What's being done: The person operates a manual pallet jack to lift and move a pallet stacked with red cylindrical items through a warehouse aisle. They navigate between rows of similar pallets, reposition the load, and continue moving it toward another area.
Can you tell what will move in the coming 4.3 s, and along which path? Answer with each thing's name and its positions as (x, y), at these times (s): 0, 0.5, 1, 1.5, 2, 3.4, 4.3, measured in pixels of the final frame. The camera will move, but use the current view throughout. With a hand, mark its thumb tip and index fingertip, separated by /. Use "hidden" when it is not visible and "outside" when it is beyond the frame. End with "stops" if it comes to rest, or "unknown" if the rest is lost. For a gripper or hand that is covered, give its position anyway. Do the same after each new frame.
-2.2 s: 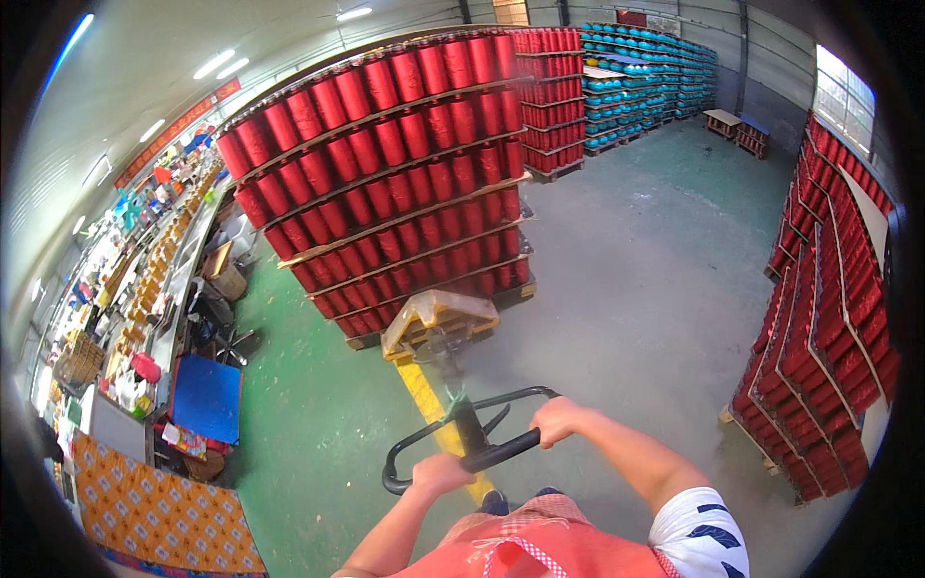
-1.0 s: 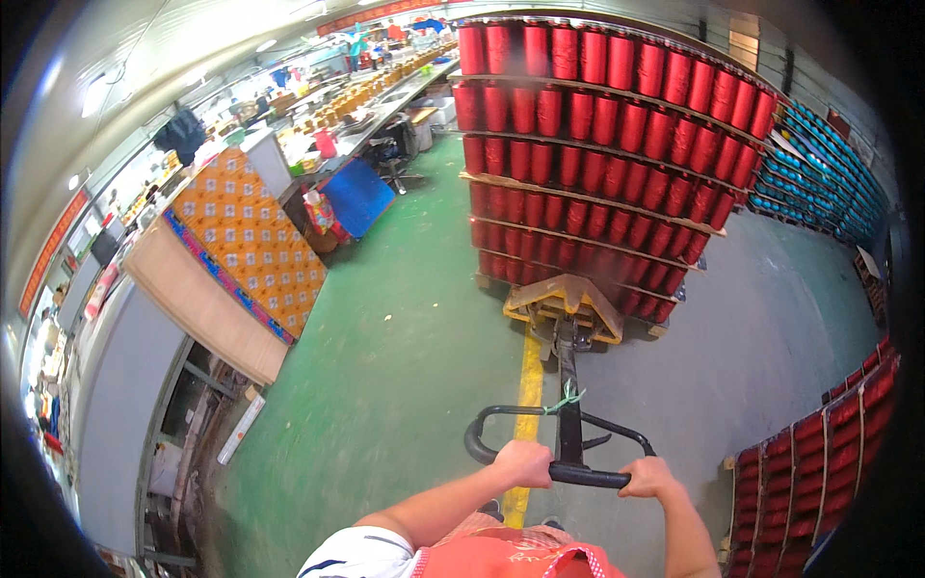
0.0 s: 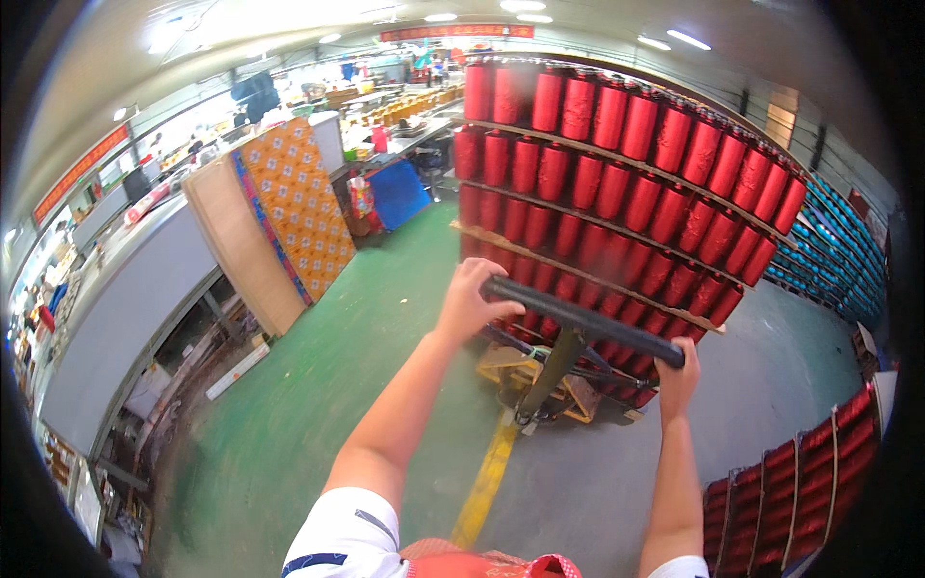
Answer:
yellow pallet jack with black handle: (542, 387) (533, 370) (588, 354) (672, 388) (696, 402) (573, 379) (491, 246)
pallet stacked with red bottles: (607, 231) (586, 205) (616, 209) (697, 242) (714, 255) (654, 249) (591, 160)
left hand: (521, 308)/(506, 278) (516, 235)/(513, 246) (490, 263)/(491, 273) (569, 382)/(504, 380) (600, 430)/(541, 443) (507, 299)/(477, 303) (421, 168)/(405, 165)
right hand: (663, 359)/(675, 351) (689, 306)/(700, 298) (693, 313)/(702, 303) (693, 292)/(705, 290) (691, 288)/(701, 281) (619, 228)/(626, 226) (544, 156)/(550, 151)

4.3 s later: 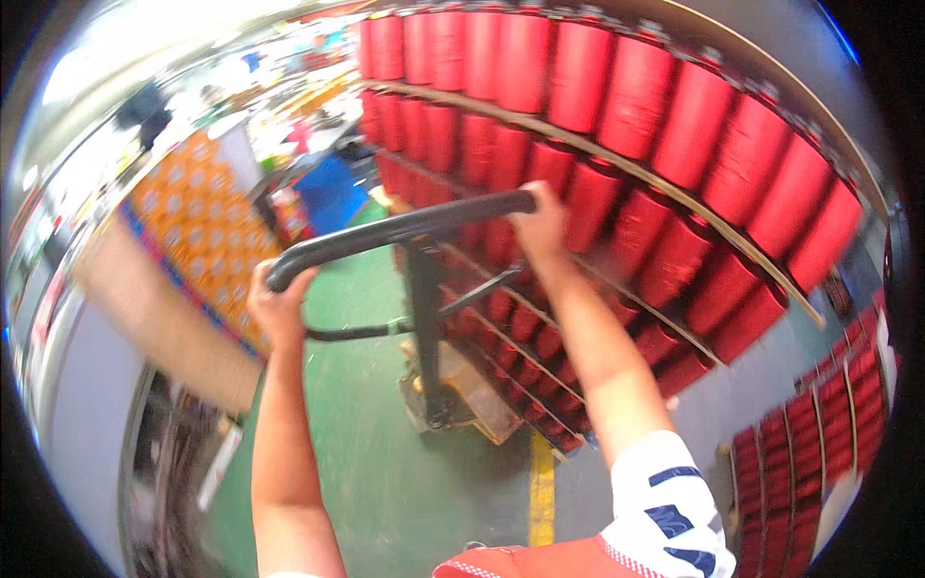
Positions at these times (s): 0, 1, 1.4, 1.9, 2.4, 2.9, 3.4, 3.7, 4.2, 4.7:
yellow pallet jack with black handle: (441, 387) (415, 247) (423, 216) (399, 157) (418, 118) (440, 106) (450, 113) (459, 118) (489, 142) (473, 119)
pallet stacked with red bottles: (593, 224) (538, 156) (556, 137) (489, 101) (491, 73) (499, 73) (510, 76) (520, 77) (554, 97) (522, 83)
left hand: (309, 269)/(284, 266) (341, 132)/(333, 134) (355, 116)/(349, 117) (393, 102)/(387, 100) (414, 89)/(412, 85) (447, 84)/(446, 81) (464, 85)/(465, 81) (477, 84)/(479, 81) (504, 91)/(509, 90) (530, 97)/(532, 97)
right hand: (508, 203)/(517, 194) (477, 128)/(484, 127) (475, 113)/(482, 114) (503, 111)/(507, 108) (504, 107)/(506, 100) (509, 107)/(510, 102) (508, 108)/(506, 109) (498, 108)/(498, 107) (464, 110)/(463, 109) (460, 104)/(458, 102)

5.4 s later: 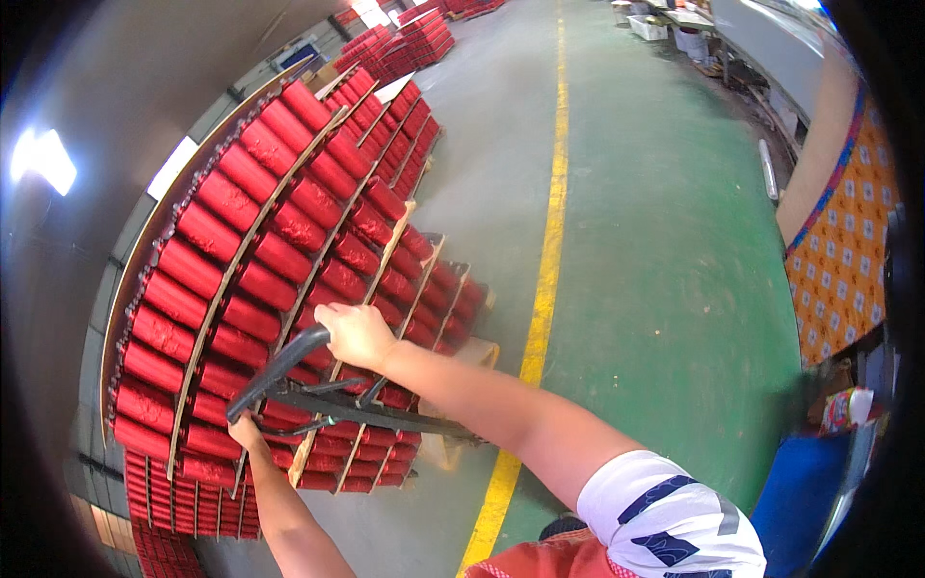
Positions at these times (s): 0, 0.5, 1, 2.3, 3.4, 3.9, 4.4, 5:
yellow pallet jack with black handle: (451, 419) (395, 449) (396, 479) (448, 420) (391, 398) (367, 394) (373, 371) (420, 326)
pallet stacked with red bottles: (296, 296) (243, 364) (245, 383) (286, 367) (272, 352) (269, 346) (282, 301) (317, 270)
left hand: (243, 409)/(245, 408) (258, 401)/(257, 401) (274, 383)/(270, 386) (312, 399)/(307, 406) (288, 373)/(284, 382) (283, 372)/(280, 377) (273, 385)/(267, 384) (262, 394)/(259, 397)
right hand: (330, 334)/(329, 324) (359, 274)/(352, 264) (380, 224)/(375, 222) (359, 255)/(356, 253) (333, 259)/(331, 254) (328, 269)/(325, 264) (310, 307)/(311, 297) (311, 298)/(309, 297)

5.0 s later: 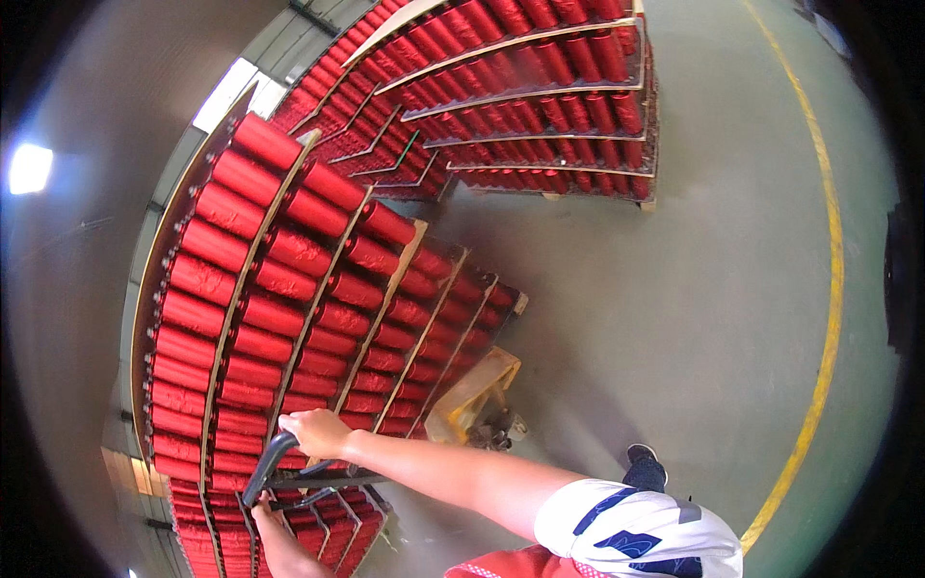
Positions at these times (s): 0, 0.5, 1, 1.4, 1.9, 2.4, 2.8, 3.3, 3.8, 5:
yellow pallet jack with black handle: (474, 407) (412, 457) (368, 465) (356, 440) (351, 376) (330, 374) (318, 371) (302, 362) (318, 342) (297, 352)
pallet stacked with red bottles: (311, 311) (271, 363) (269, 403) (269, 384) (256, 321) (256, 331) (245, 328) (242, 324) (250, 284) (237, 304)
left hand: (262, 478)/(259, 479) (262, 483)/(259, 483) (266, 439)/(267, 441) (262, 414)/(265, 419) (259, 407)/(260, 409) (261, 392)/(263, 397) (259, 393)/(259, 396) (257, 389)/(255, 391) (246, 391)/(250, 394) (255, 399)/(256, 397)
right hand: (295, 435)/(291, 430) (291, 426)/(287, 420) (299, 358)/(295, 350) (301, 310)/(298, 309) (292, 304)/(289, 299) (296, 281)/(291, 278) (288, 287)/(285, 283) (282, 289)/(279, 282) (267, 298)/(270, 288) (273, 307)/(276, 297)

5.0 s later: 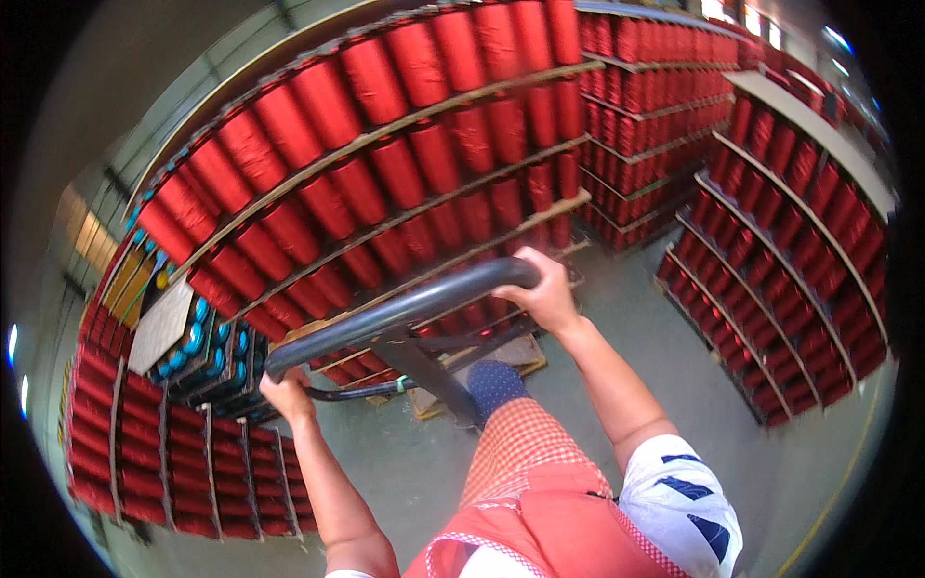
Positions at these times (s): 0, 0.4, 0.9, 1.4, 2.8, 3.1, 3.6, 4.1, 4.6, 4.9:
yellow pallet jack with black handle: (460, 390) (425, 404) (416, 453) (415, 449) (559, 395) (531, 443) (470, 529) outside outside outside
pallet stacked with red bottles: (390, 195) (364, 196) (381, 258) stops
left hand: (291, 364)/(294, 364) (298, 359)/(296, 353) (311, 337)/(307, 344) (308, 335)/(304, 339) (287, 374)/(325, 382) (332, 385)/(362, 402) (348, 444)/(363, 465) (321, 566)/outside outside outside
right hand: (488, 291)/(504, 272) (508, 283)/(520, 269) (534, 239)/(534, 236) (530, 236)/(533, 233) (524, 319)/(511, 312) (506, 311)/(483, 334) (588, 489)/(551, 482) outside unknown

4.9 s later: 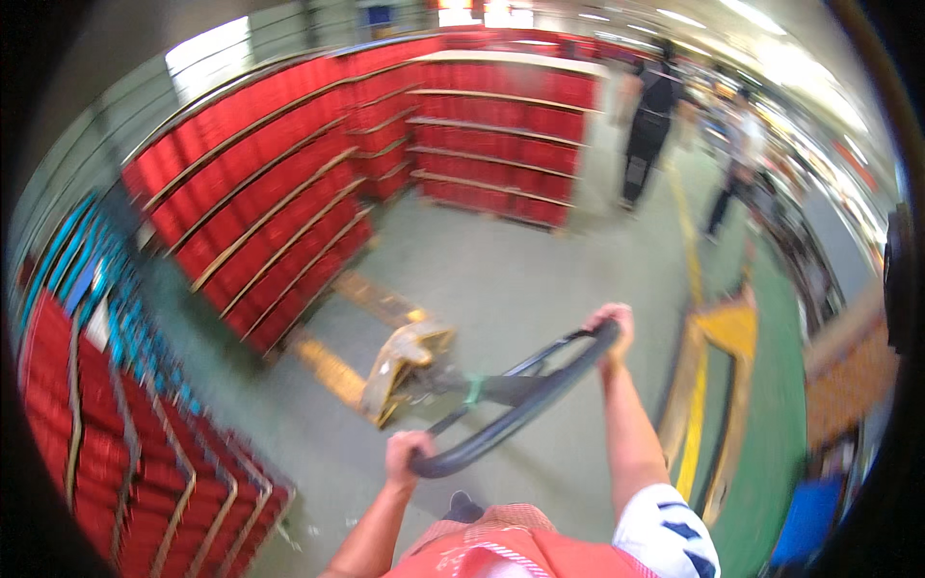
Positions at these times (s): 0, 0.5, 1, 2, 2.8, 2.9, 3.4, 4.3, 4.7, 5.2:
yellow pallet jack with black handle: (405, 368) (507, 541) outside hidden hidden hidden hidden hidden hidden hidden
left hand: (408, 441)/(426, 458) outside outside unknown
right hand: (621, 309)/(607, 315) (700, 461)/(676, 470) unknown

